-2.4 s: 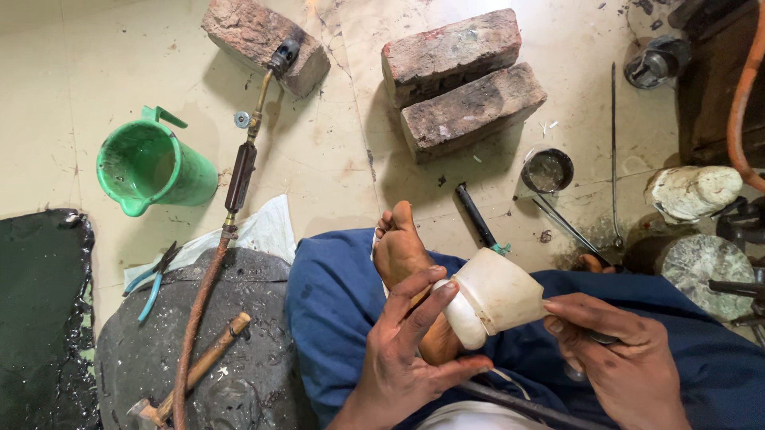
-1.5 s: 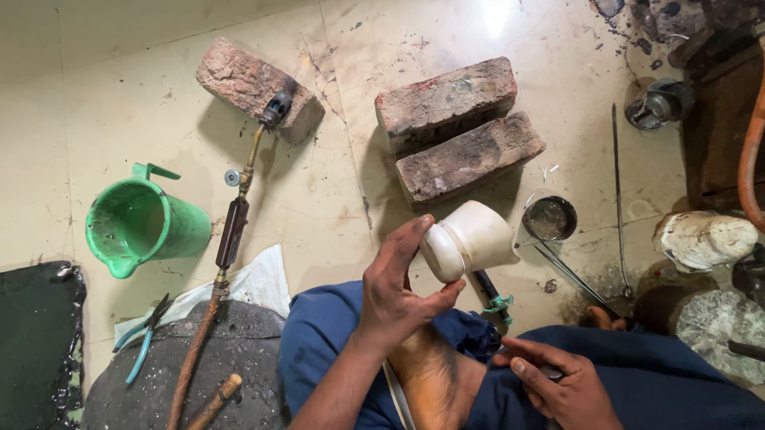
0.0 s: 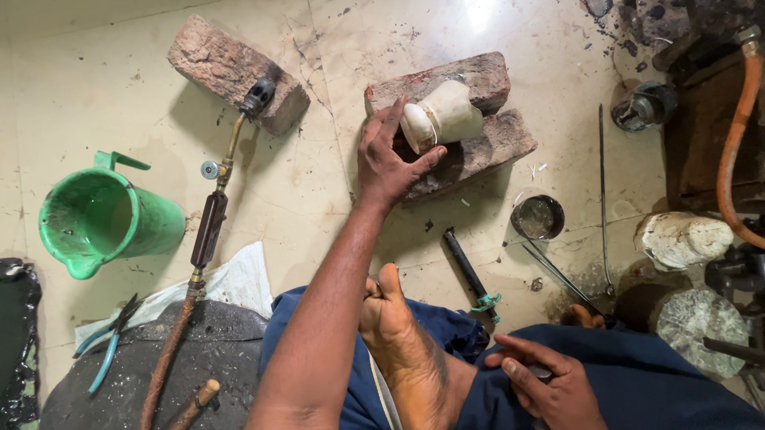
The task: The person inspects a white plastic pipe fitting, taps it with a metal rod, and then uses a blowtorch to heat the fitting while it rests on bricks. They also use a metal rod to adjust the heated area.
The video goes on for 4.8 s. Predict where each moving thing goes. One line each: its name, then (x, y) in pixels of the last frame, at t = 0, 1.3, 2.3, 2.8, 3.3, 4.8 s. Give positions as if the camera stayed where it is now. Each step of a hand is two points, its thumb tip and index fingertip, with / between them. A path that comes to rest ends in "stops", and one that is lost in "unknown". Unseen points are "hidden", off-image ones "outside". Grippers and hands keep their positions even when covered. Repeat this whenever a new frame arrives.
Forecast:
metal tweezers: (559, 275) (526, 271) (567, 240) (564, 240) (593, 243) (485, 144)
short thick metal punch with rounded end: (530, 369) (438, 321) stops
left hand: (456, 145)/(410, 74) (345, 226)/(330, 212) (357, 229)/(343, 218) (357, 227)/(343, 216) (357, 225)/(341, 214) (346, 221)/(332, 210)
right hand: (507, 360)/(499, 334) (498, 285)/(499, 266) (579, 244)/(581, 245) (577, 242)/(570, 242) (605, 255)/(602, 244) (505, 166)/(507, 155)

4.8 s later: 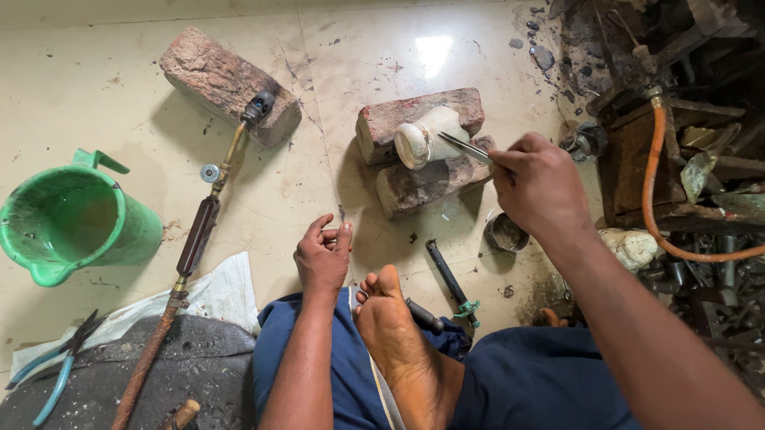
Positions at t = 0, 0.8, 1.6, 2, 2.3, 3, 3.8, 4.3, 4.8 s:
brass blowtorch with brown handle: (220, 183) (225, 184) (387, 262) (382, 260) (386, 258) (385, 258) (378, 268) (377, 269) (367, 272)
metal tweezers: (476, 152) (499, 304) (539, 348) stops
left hand: (351, 217)/(334, 209) (245, 231)/(210, 216) (359, 369)/(353, 321) (355, 361)/(347, 315) (354, 363)/(347, 310) (354, 361)/(347, 310) (362, 364)/(344, 312) (364, 361)/(343, 313) (364, 354)/(352, 325)
right hand: (494, 169)/(494, 160) (494, 306)/(500, 285) (388, 288)/(407, 296) (388, 283)/(383, 241) (385, 281)/(381, 249) (382, 287)/(379, 259) (400, 343)/(430, 290) outside outside

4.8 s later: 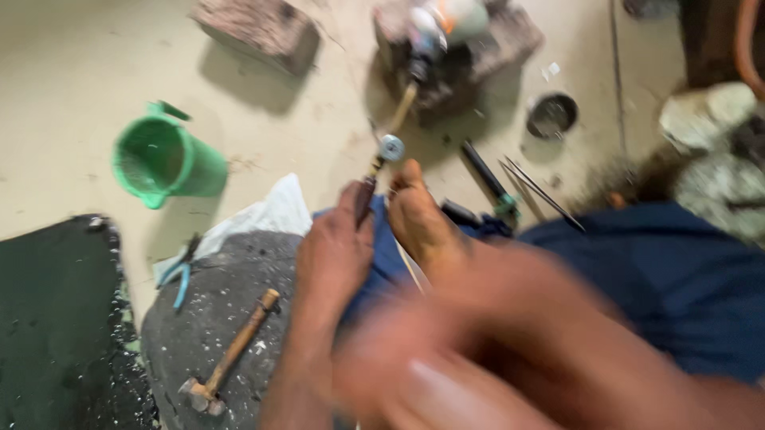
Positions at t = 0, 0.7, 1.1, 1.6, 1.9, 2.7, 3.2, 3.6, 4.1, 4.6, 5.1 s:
brass blowtorch with brown handle: (382, 155) (391, 153) stops
left hand: (370, 208)/(359, 187) (377, 217)/(356, 175) (377, 219)/(357, 180) (380, 221)/(358, 180) (379, 219)/(358, 177) (379, 224)/(358, 180) (376, 225)/(358, 182) (377, 223)/(357, 180) (377, 222)/(356, 182) stops
right hand: (446, 326)/(419, 285) (389, 159)/(392, 122) (392, 165)/(391, 122) (384, 153)/(384, 124) (385, 153)/(383, 124) (377, 156)/(385, 120) (383, 139)/(386, 114) (380, 142)/(389, 119) (377, 146)/(387, 124) (378, 145)/(380, 99) (377, 147)/(377, 123)

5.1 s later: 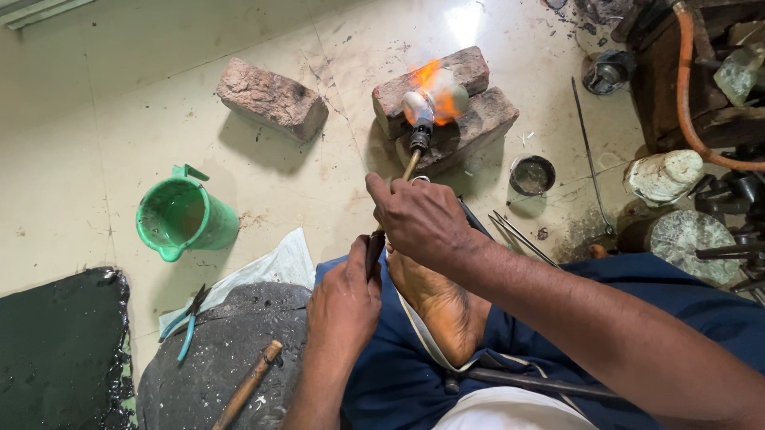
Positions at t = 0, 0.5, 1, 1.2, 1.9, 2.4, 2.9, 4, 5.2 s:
long thin metal rod: (588, 158) (588, 158) (588, 158) (588, 158) (594, 151) (594, 146) (596, 149) (528, 132) (523, 130)
right hand: (381, 208)/(381, 187) (383, 209)/(387, 193) (382, 211)/(385, 187) (370, 212)/(371, 169) (594, 185)/(590, 169) (602, 175)/(603, 164) (598, 177)/(608, 171) (600, 171)/(597, 157) (597, 171)/(592, 155)

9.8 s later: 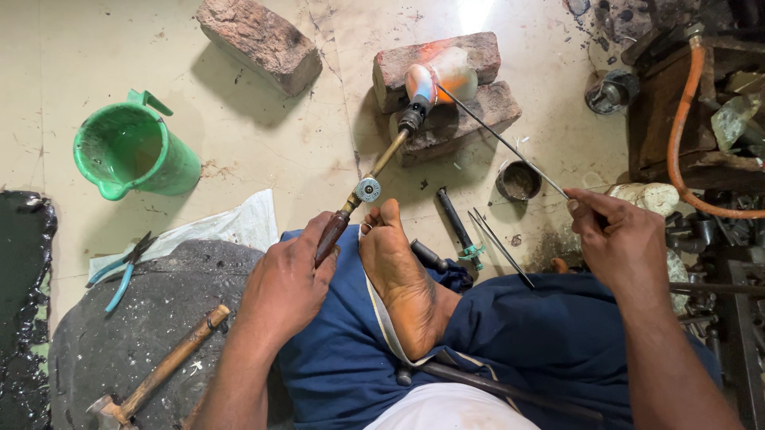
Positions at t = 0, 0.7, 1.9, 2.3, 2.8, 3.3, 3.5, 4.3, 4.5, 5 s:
brass blowtorch with brown handle: (360, 191) (354, 192) (356, 195) (354, 194) (355, 194) (356, 195) (357, 195) (344, 183) (340, 180) (363, 194)
left hand: (337, 254)/(324, 215) (330, 254)/(318, 215) (331, 256)/(323, 215) (330, 256)/(320, 216) (330, 258)/(322, 215) (331, 257)/(323, 215) (331, 258)/(323, 216) (327, 243)/(316, 206) (320, 243)/(310, 207) (337, 255)/(327, 217)

